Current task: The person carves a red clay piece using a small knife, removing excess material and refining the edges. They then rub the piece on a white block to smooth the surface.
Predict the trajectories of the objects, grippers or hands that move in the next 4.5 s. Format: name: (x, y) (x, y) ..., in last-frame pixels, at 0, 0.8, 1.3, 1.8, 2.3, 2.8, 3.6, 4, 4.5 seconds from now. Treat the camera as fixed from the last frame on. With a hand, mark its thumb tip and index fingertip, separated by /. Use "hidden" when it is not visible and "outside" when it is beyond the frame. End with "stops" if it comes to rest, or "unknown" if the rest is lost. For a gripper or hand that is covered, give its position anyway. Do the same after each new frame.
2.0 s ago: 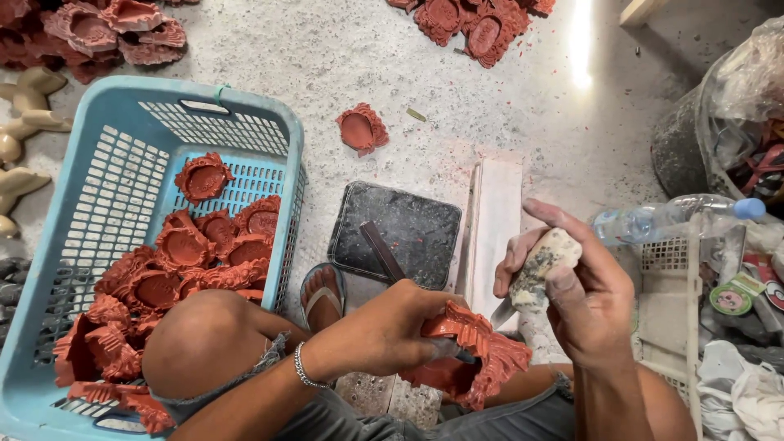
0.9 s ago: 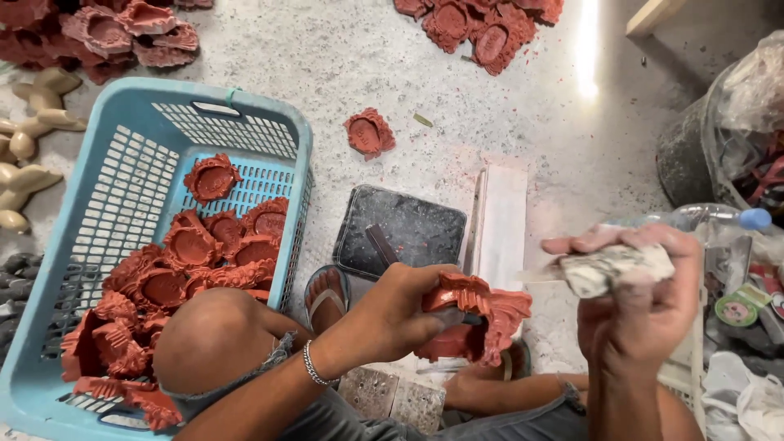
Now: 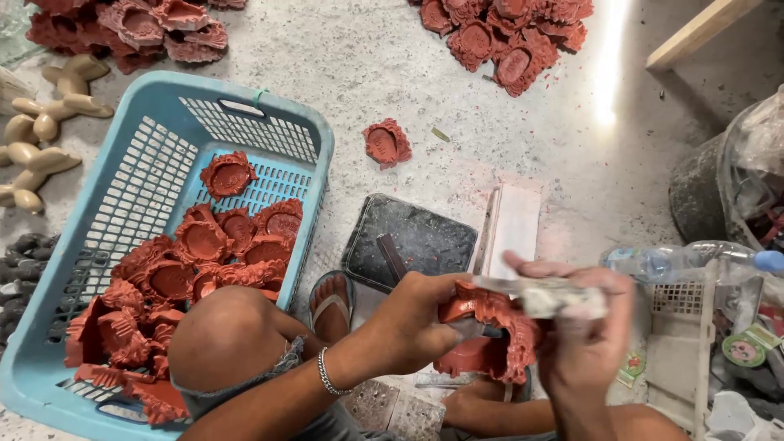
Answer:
red clay dish piece: (488, 331) (492, 322) (494, 331) (480, 324) (484, 278) (481, 284) (488, 297) (480, 289) (482, 293)
small knife with white wrapped handle: (551, 299) (591, 304) (586, 314) (548, 327) (572, 298) (644, 288) (610, 311) (608, 322) (602, 312)
left hand: (464, 328)/(490, 305) (473, 326)/(487, 301) (483, 340)/(486, 312) (467, 326)/(476, 305) (475, 311)/(473, 248) (460, 285)/(460, 270) (460, 301)/(460, 288) (451, 297)/(449, 285) (458, 297)/(451, 287)
right hand: (591, 313)/(585, 284) (624, 316)/(614, 288) (628, 332)/(618, 297) (495, 360)/(501, 285) (535, 291)/(537, 277) (641, 298)/(664, 261) (599, 320)/(658, 325) (607, 334)/(667, 344) (605, 326)/(659, 330)

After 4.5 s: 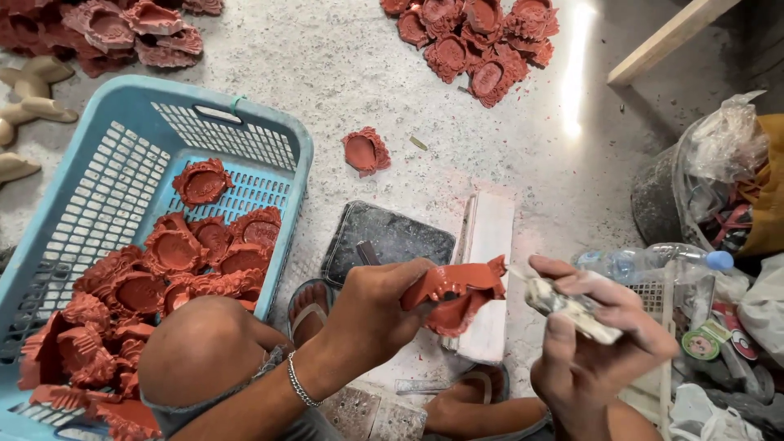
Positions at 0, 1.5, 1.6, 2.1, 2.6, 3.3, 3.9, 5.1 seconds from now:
red clay dish piece: (457, 294) (477, 301) (476, 301) (477, 292) (483, 289) (482, 286) (477, 284) (448, 285)
small knife with white wrapped handle: (567, 307) (615, 289) (609, 288) (607, 287) (614, 292) (612, 289) (615, 287) (501, 304)
left hand: (435, 299)/(428, 289) (425, 301)/(466, 284) (421, 300)/(466, 284) (427, 284)/(463, 283) (431, 285)/(468, 281) (436, 289)/(466, 281) (426, 282)/(461, 275) (427, 292)/(422, 283)
right hand: (570, 320)/(617, 322) (668, 288)/(654, 274) (660, 283)/(646, 274) (657, 282)/(646, 273) (662, 291)/(656, 280) (660, 292)/(653, 283) (651, 289)/(648, 279) (521, 355)/(505, 340)

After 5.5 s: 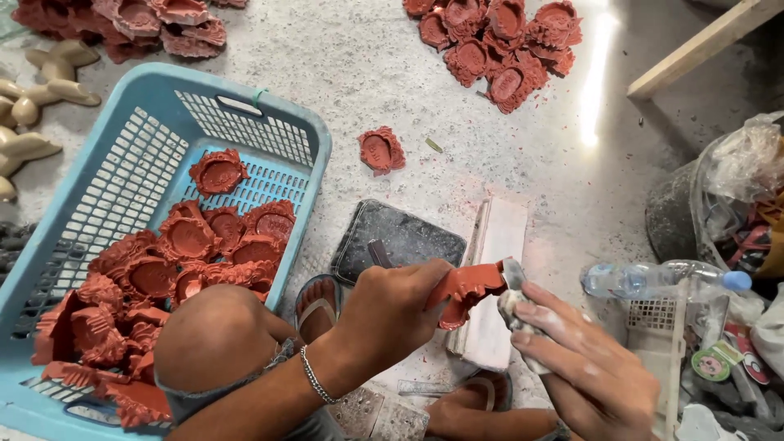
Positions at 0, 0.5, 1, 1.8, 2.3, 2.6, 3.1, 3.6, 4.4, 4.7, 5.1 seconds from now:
red clay dish piece: (466, 290) (476, 313) (488, 271) (490, 284) (489, 294) (491, 299) (483, 304) (494, 316) (485, 306) (478, 297) (482, 286)
small knife with white wrapped handle: (517, 311) (613, 307) (551, 303) (640, 341) (604, 321) (625, 322) (572, 335) (602, 345) (576, 314) (575, 314) (567, 318)
left hand: (445, 295)/(437, 287) (464, 305)/(439, 297) (467, 283)/(454, 221) (473, 284)/(466, 274) (479, 295)/(474, 282) (476, 304)/(469, 293) (473, 320)/(476, 292) (475, 319)/(485, 296) (480, 307)/(474, 296) (470, 301)/(468, 291) (456, 304)/(481, 276)
right hand: (551, 353)/(523, 342) (609, 315)/(622, 279) (508, 295)/(513, 257) (616, 365)/(689, 356) (574, 333)/(626, 329) (603, 337)/(651, 324) (547, 358)/(576, 344) (594, 363)/(632, 344) (560, 320)/(591, 301) (554, 319)/(583, 293) (559, 332)/(590, 306)

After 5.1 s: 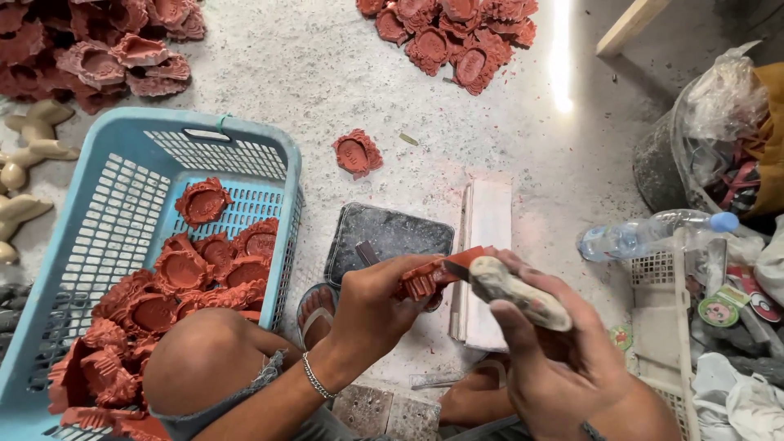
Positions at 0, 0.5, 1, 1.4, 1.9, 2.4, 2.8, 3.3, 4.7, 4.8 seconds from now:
red clay dish piece: (443, 273) (451, 268) (446, 262) (440, 254) (437, 256) (439, 298) (449, 260) (416, 286) (408, 281) (392, 281)
small knife with white wrapped handle: (512, 292) (539, 315) (534, 310) (522, 307) (593, 287) (513, 301) (517, 287) (536, 272) (578, 243) (569, 238)
left hand: (422, 294)/(439, 264) (406, 282)/(436, 261) (398, 275)/(434, 255) (412, 273)/(432, 250) (416, 273)/(436, 258) (426, 299)/(423, 280) (417, 287)/(414, 230) (409, 279)/(390, 256) (416, 312)/(414, 309) (399, 328)/(396, 324)
right hand: (505, 306)/(534, 276) (511, 328)/(541, 300) (504, 325)/(534, 296) (498, 324)/(526, 295) (619, 280)/(620, 258) (476, 313)/(485, 257) (482, 279)/(495, 268) (551, 271)/(541, 250) (614, 241)/(615, 224) (599, 236)/(604, 220)

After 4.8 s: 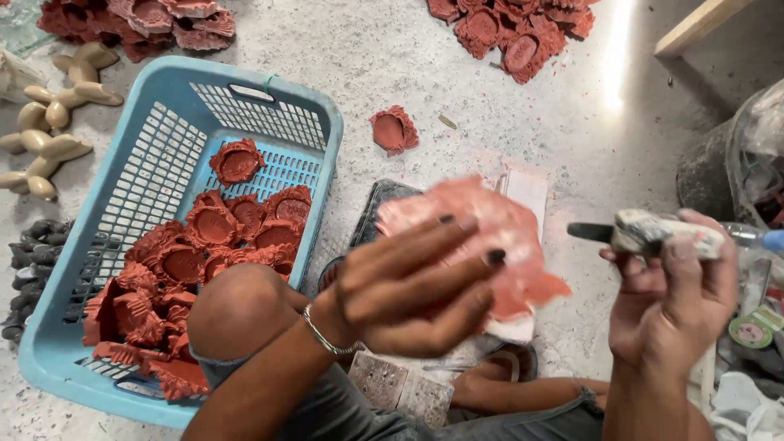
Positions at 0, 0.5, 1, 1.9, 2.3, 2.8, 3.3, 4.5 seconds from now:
red clay dish piece: (478, 251) (411, 186) (489, 246) (521, 305) (529, 287) (530, 226) (525, 240) (533, 248)
small knife with white wrapped handle: (649, 234) (437, 247) stops
left hand: (481, 300)/(479, 294) (396, 171)/(387, 154) (500, 233)/(487, 219) (517, 315)/(516, 292) (514, 302)/(518, 280) (515, 243)/(518, 228) (521, 258)/(518, 228) (527, 268)/(523, 236)
right hand: (674, 237)/(680, 222) (447, 240)/(452, 244) (530, 255)/(519, 244) (508, 323)/(543, 294) (515, 310)/(524, 277) (527, 220)/(547, 228) (519, 236)/(538, 236) (527, 244)/(545, 248)

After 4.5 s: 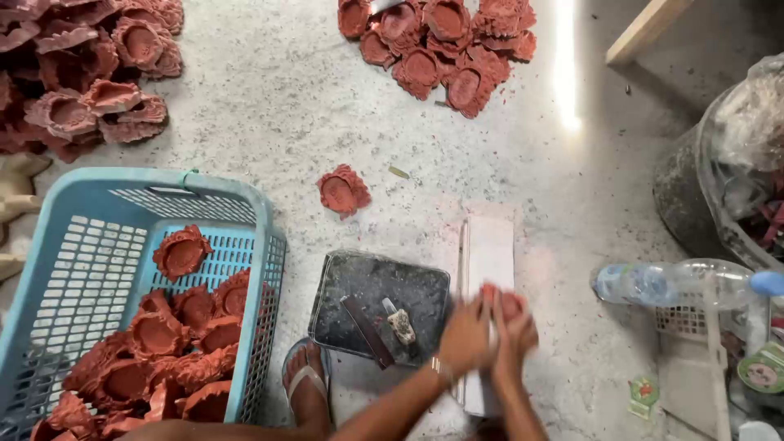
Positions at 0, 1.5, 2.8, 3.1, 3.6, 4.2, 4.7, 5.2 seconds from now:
red clay dish piece: (503, 304) (511, 256) (505, 334) (506, 252) (515, 358) (511, 328) (514, 254) (511, 387)
left hand: (500, 330)/(491, 291) (503, 285)/(501, 255) (495, 355)/(494, 319) (496, 276)/(497, 255) (498, 380)/(501, 345) (496, 347)/(499, 313) (501, 277)/(499, 249) (494, 417)/(494, 374)
right hand: (495, 302)/(518, 299) (498, 271)/(515, 257) (501, 349)/(496, 315) (495, 267)/(498, 240) (513, 370)/(503, 339) (501, 335)/(508, 314) (509, 250)/(528, 257) (501, 407)/(507, 372)

